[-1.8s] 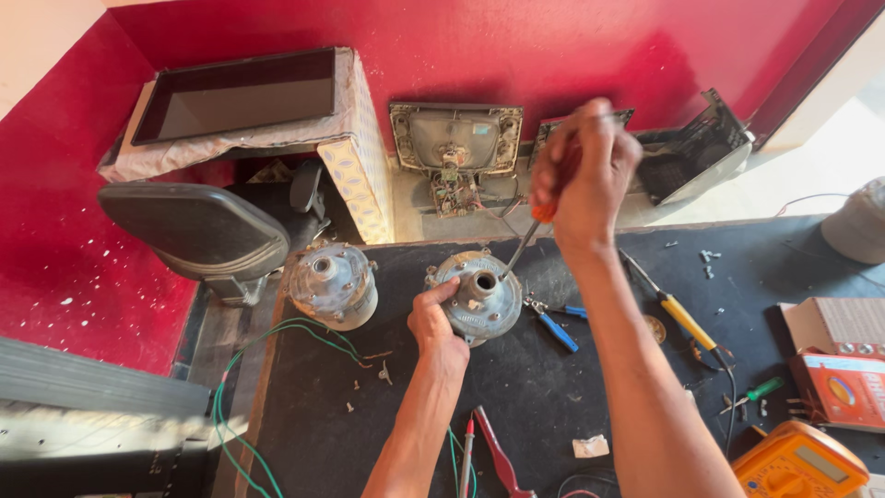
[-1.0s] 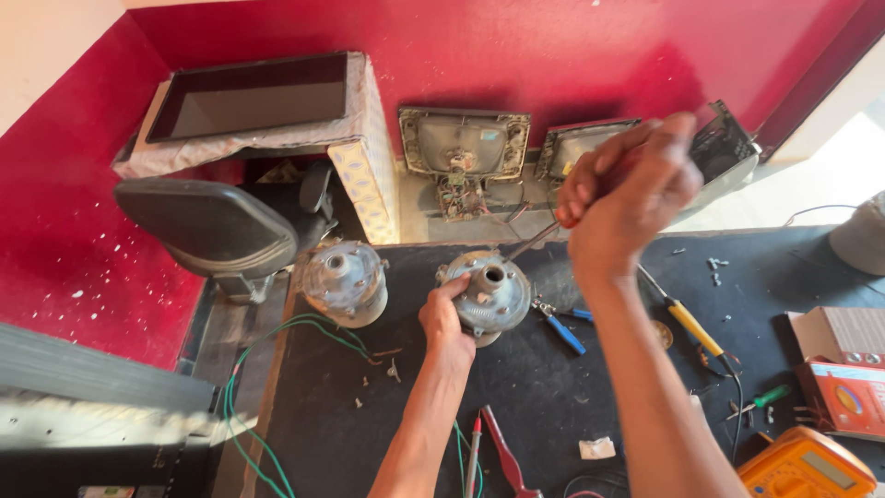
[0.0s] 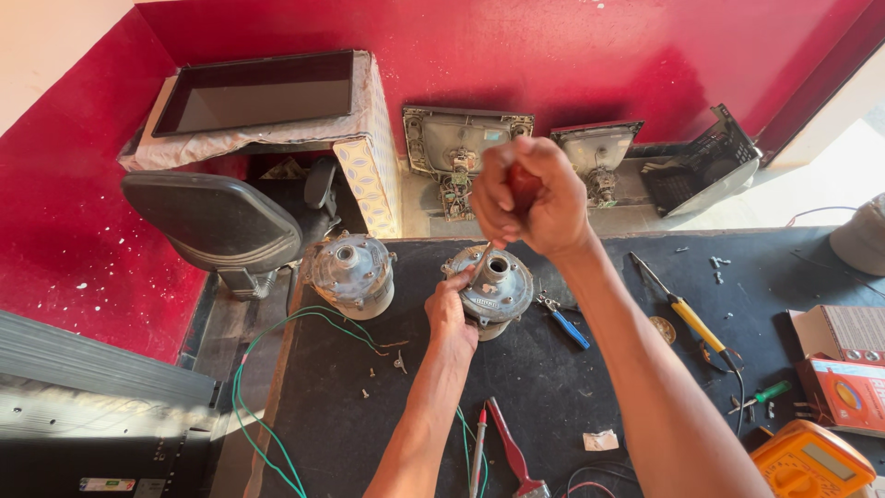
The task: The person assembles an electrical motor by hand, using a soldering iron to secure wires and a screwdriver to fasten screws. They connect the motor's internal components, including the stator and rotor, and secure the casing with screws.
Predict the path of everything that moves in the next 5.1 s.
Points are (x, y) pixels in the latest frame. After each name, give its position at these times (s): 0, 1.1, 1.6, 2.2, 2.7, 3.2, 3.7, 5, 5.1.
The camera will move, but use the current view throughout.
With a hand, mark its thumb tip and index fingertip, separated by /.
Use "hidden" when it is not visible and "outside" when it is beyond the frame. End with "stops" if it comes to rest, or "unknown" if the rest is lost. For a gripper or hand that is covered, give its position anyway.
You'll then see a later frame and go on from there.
red-handled screwdriver: (506, 214) (507, 229) (521, 201) (511, 195) (505, 190) (499, 200) (493, 179) (502, 208) (504, 191)
right hand: (529, 135)/(517, 205) (571, 144)/(525, 188) (609, 88)/(550, 145) (578, 95)/(532, 148) (549, 91)/(519, 155) (545, 93)/(520, 93) (497, 142)/(485, 90) (559, 95)/(529, 136) (546, 74)/(523, 129)

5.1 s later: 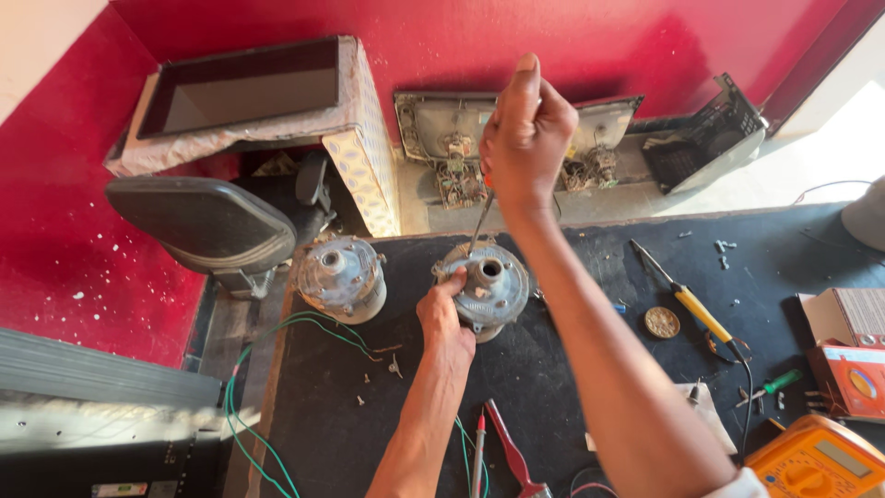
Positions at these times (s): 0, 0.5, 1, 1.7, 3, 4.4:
red-handled screwdriver: (491, 192) (573, 254) (560, 259) (548, 248) (542, 243) (541, 376)
right hand: (531, 61)/(509, 123) (655, 127)/(603, 195) (630, 140)/(590, 204) (612, 136)/(575, 188) (580, 117)/(560, 177) (482, 333)/(467, 219)

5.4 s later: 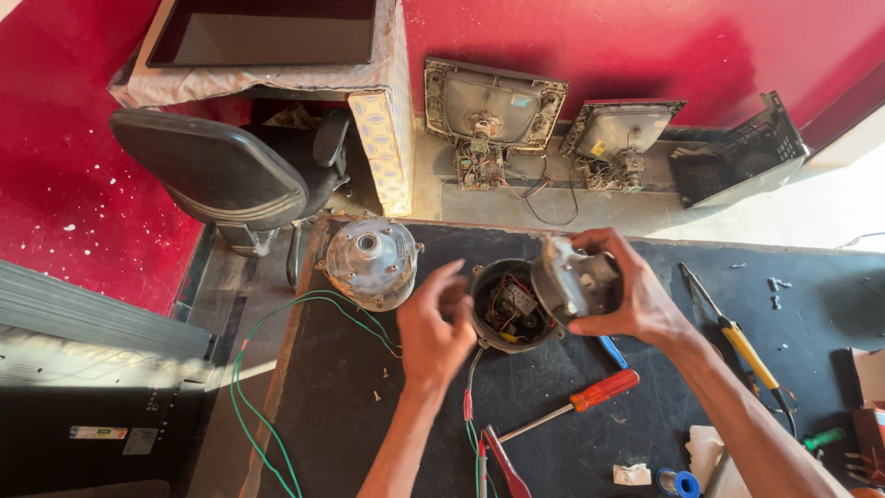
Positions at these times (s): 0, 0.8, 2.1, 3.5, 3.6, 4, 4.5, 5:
grey metal motor cover: (574, 281) (569, 275) (595, 274) (523, 310) (522, 310) (533, 302) (534, 304) (529, 309)
round motor housing with wiring: (513, 306) (520, 307) (532, 317) (488, 330) stops
left hand: (471, 290)/(462, 258) (516, 314)/(517, 280) (510, 318)/(511, 287) (524, 361)/(462, 288) (522, 362)/(462, 289) (516, 352)/(460, 292) (531, 357)/(469, 291) (521, 367)/(464, 287)
right hand: (574, 330)/(575, 246) (568, 317)/(578, 241) (596, 315)/(603, 242) (519, 361)/(528, 267) (522, 363)/(526, 273) (527, 358)/(536, 264) (530, 360)/(537, 264) (531, 364)/(529, 279)

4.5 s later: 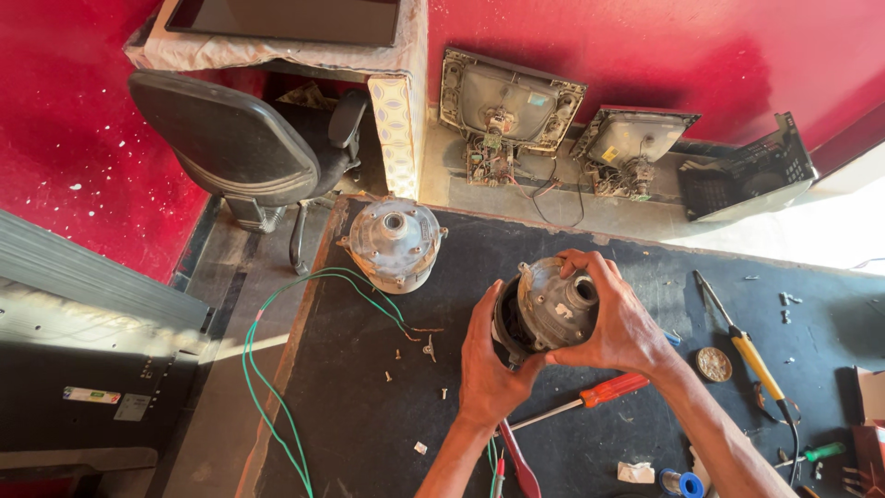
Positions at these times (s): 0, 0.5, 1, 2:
grey metal motor cover: (559, 303) (552, 307) (546, 312) (539, 315)
left hand: (551, 355)/(495, 284) (538, 364)/(486, 281) (527, 358)/(503, 286) (530, 364)/(485, 282)
right hand: (550, 357)/(565, 263) (549, 362)/(556, 278) (549, 366)/(548, 270) (547, 371)/(540, 285)

